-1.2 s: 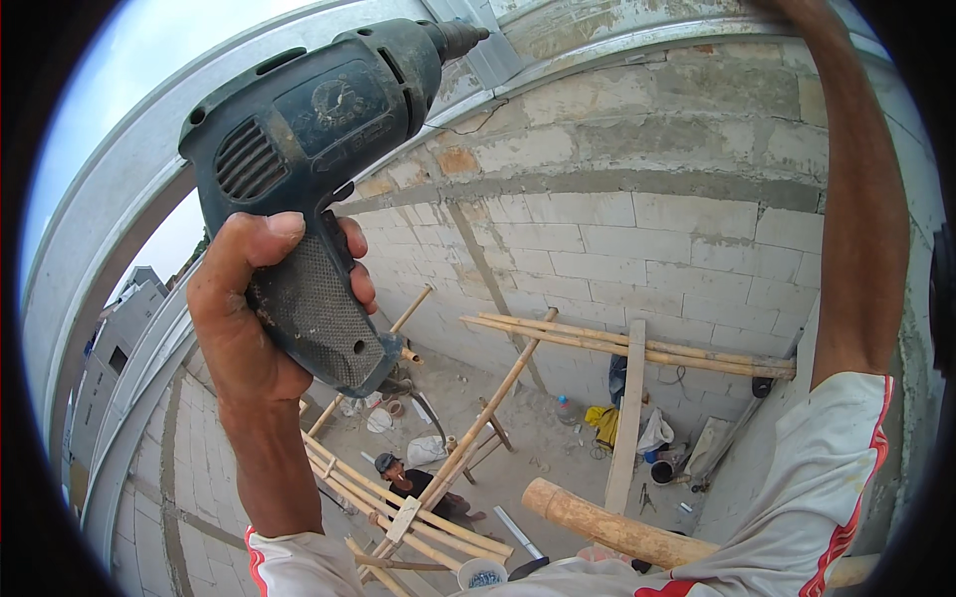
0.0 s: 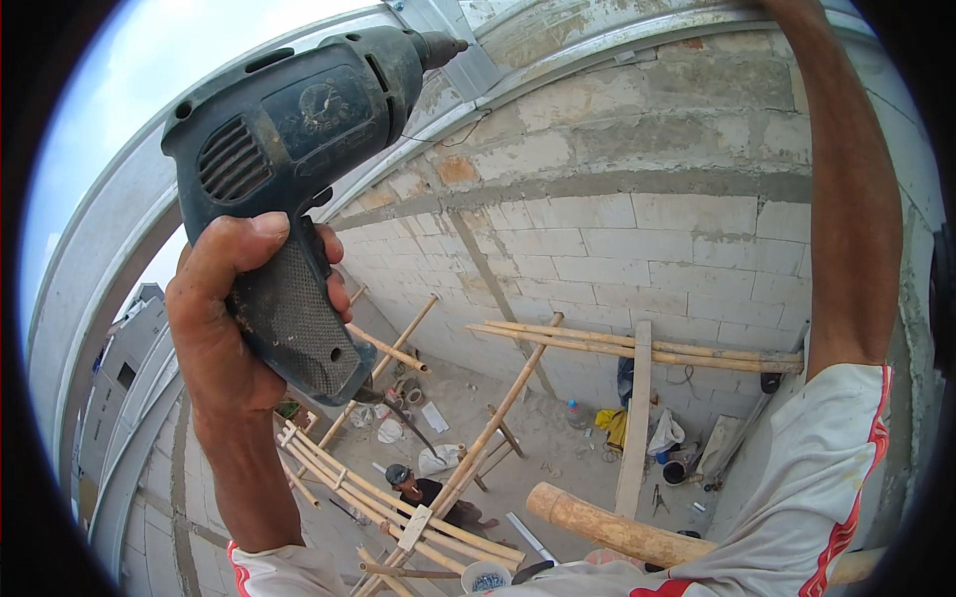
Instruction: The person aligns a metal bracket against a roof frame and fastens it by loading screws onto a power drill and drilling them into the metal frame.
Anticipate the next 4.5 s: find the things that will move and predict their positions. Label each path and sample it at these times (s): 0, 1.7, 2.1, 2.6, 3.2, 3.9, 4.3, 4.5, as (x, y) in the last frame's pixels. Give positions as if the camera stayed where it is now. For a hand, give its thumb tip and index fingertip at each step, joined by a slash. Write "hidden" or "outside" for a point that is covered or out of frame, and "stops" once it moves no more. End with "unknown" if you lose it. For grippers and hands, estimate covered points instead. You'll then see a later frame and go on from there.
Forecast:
dark teal power drill: (291, 152) (278, 142) (283, 140) (276, 141) (281, 142) (280, 140) (279, 143) (291, 141)
left hand: (260, 216)/(310, 223) (249, 199)/(290, 193) (252, 203)/(289, 193) (243, 203)/(286, 190) (254, 202)/(292, 188) (252, 203)/(290, 193) (253, 205)/(293, 192) (264, 204)/(302, 192)

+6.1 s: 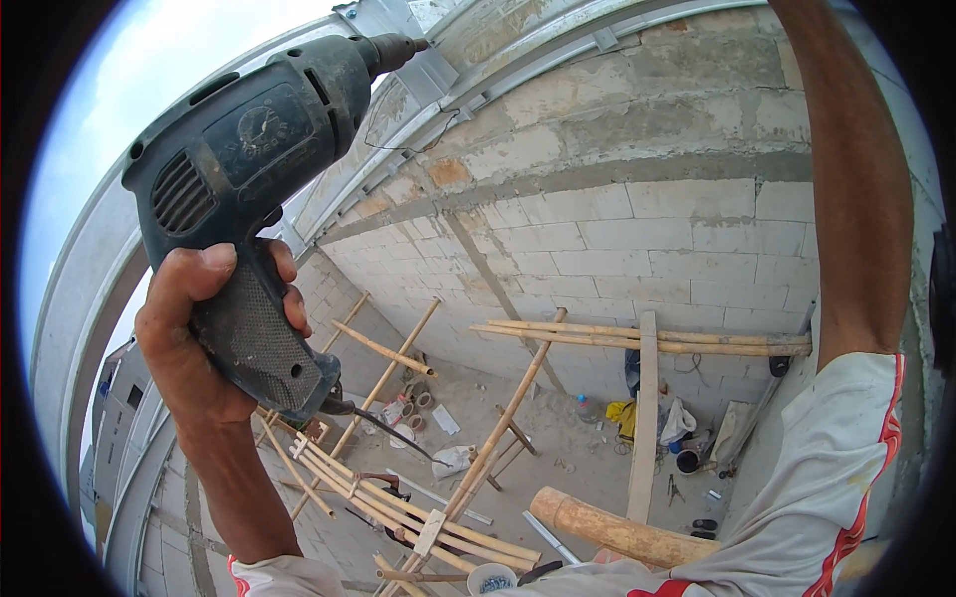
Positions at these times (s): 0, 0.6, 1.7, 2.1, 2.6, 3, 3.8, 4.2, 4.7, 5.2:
dark teal power drill: (243, 172) (249, 176) (248, 172) (251, 171) (251, 172) (251, 172) (256, 157) (274, 155) (314, 189) (394, 398)
left hand: (214, 243)/(258, 208) (220, 248)/(261, 219) (222, 247)/(261, 218) (222, 245)/(266, 213) (224, 242)/(266, 215) (223, 248)/(265, 223) (227, 235)/(271, 210) (243, 229)/(286, 223) (320, 282)/(343, 231) (402, 488)/(410, 422)

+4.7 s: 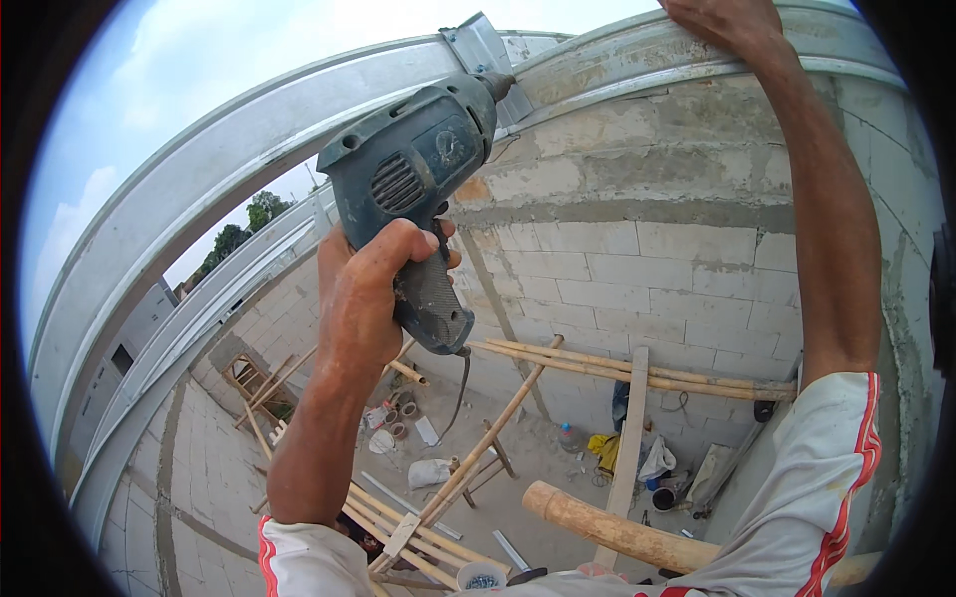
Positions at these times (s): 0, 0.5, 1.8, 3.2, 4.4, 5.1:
dark teal power drill: (420, 172) (436, 361) (323, 476) (329, 512) (364, 493) (373, 490)
left hand: (419, 241)/(429, 211) (434, 439)/(443, 387) (336, 532)/(348, 501) (348, 558)/(359, 530) (368, 543)/(386, 516) (375, 542)/(393, 514)
right hand: (682, 21)/outside (717, 39)/(698, 17) outside outside outside outside

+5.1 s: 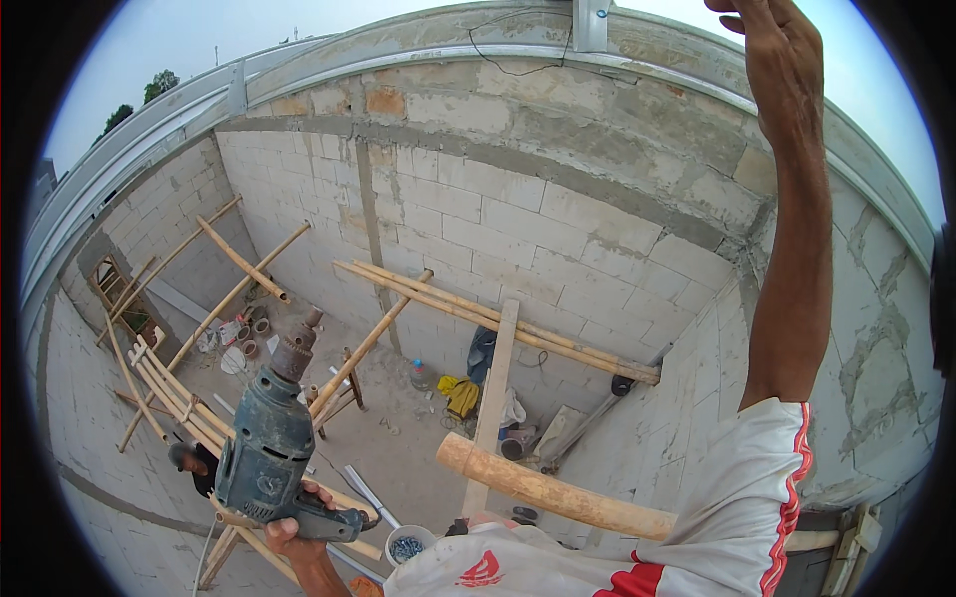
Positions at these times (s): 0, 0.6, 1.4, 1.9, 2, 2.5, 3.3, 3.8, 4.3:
dark teal power drill: (270, 448) (271, 453) (273, 450) (269, 440) (272, 437) (278, 438) (301, 427) stops
left hand: (287, 520)/(295, 477) (288, 523)/(294, 481) (291, 523)/(297, 483) (288, 509)/(294, 470) (290, 504)/(297, 465) (295, 503)/(301, 460) (317, 494)/(318, 448) stops
right hand: outside (739, 55)/(756, 48) (506, 443)/(502, 422) (457, 551)/(448, 544) (452, 558)/(445, 554) (443, 549)/(440, 546) (435, 547)/(432, 543) (438, 547)/(438, 543) (439, 546)/(441, 544)

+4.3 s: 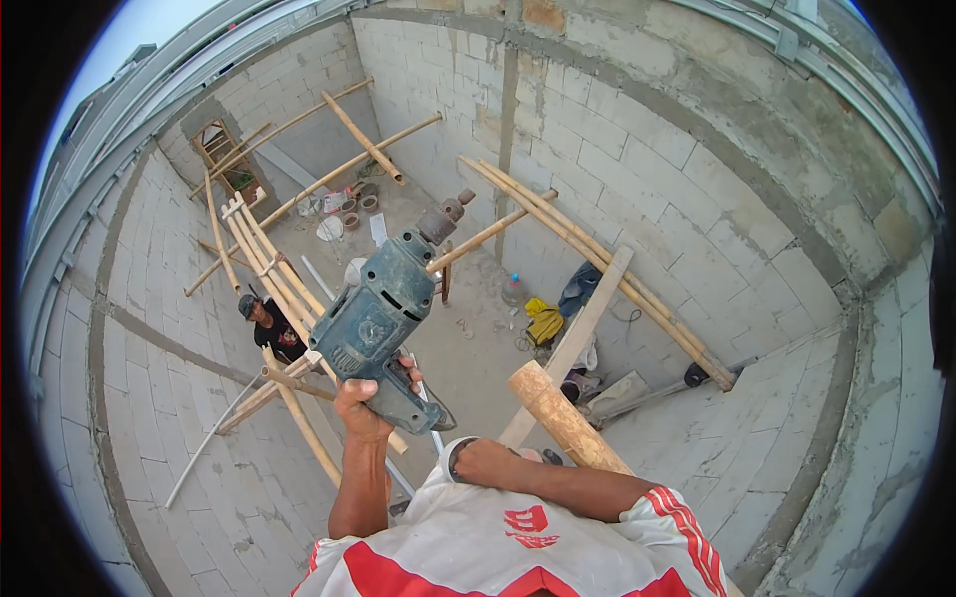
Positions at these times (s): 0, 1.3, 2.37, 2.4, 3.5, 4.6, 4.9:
dark teal power drill: (378, 316) (379, 314) (381, 314) (379, 315) (392, 330) (402, 258) (399, 257)
left hand: (366, 386)/(390, 342) (368, 379)/(392, 348) (365, 382)/(390, 349) (365, 383)/(389, 349) (378, 389)/(402, 352) (389, 324)/(407, 306) (389, 324)/(407, 307)
right hand: (468, 469)/(471, 467) (460, 466)/(462, 464) (452, 467)/(453, 464) (452, 468)/(452, 465) (459, 470)/(455, 464) (425, 435)/(430, 428) (425, 435)/(426, 428)

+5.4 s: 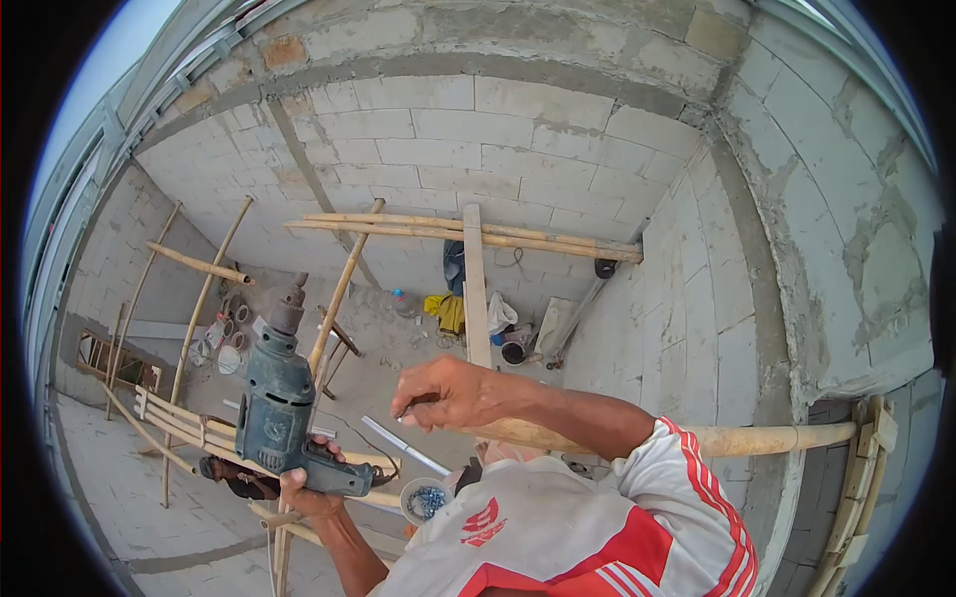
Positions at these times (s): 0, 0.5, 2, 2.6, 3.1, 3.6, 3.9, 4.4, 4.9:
dark teal power drill: (278, 410) (327, 426) (349, 417) (311, 371) (245, 284) (223, 217) (194, 142) (152, 63) (156, 0)
small silver screw: (408, 409) (440, 303) (456, 299) (394, 180) outside outside outside outside hidden
left hand: (296, 470)/(306, 433) (328, 490)/(336, 438) (349, 486)/(352, 427) (326, 453)/(338, 395) (279, 422)/(261, 315) (259, 384)/(237, 256) (222, 315)/(217, 189) (142, 256)/(160, 144) (122, 177)/(150, 91)
right hand: (413, 422)/(403, 419) (452, 303)/(440, 296) (462, 307)/(447, 274) (460, 316)/(454, 271) unknown

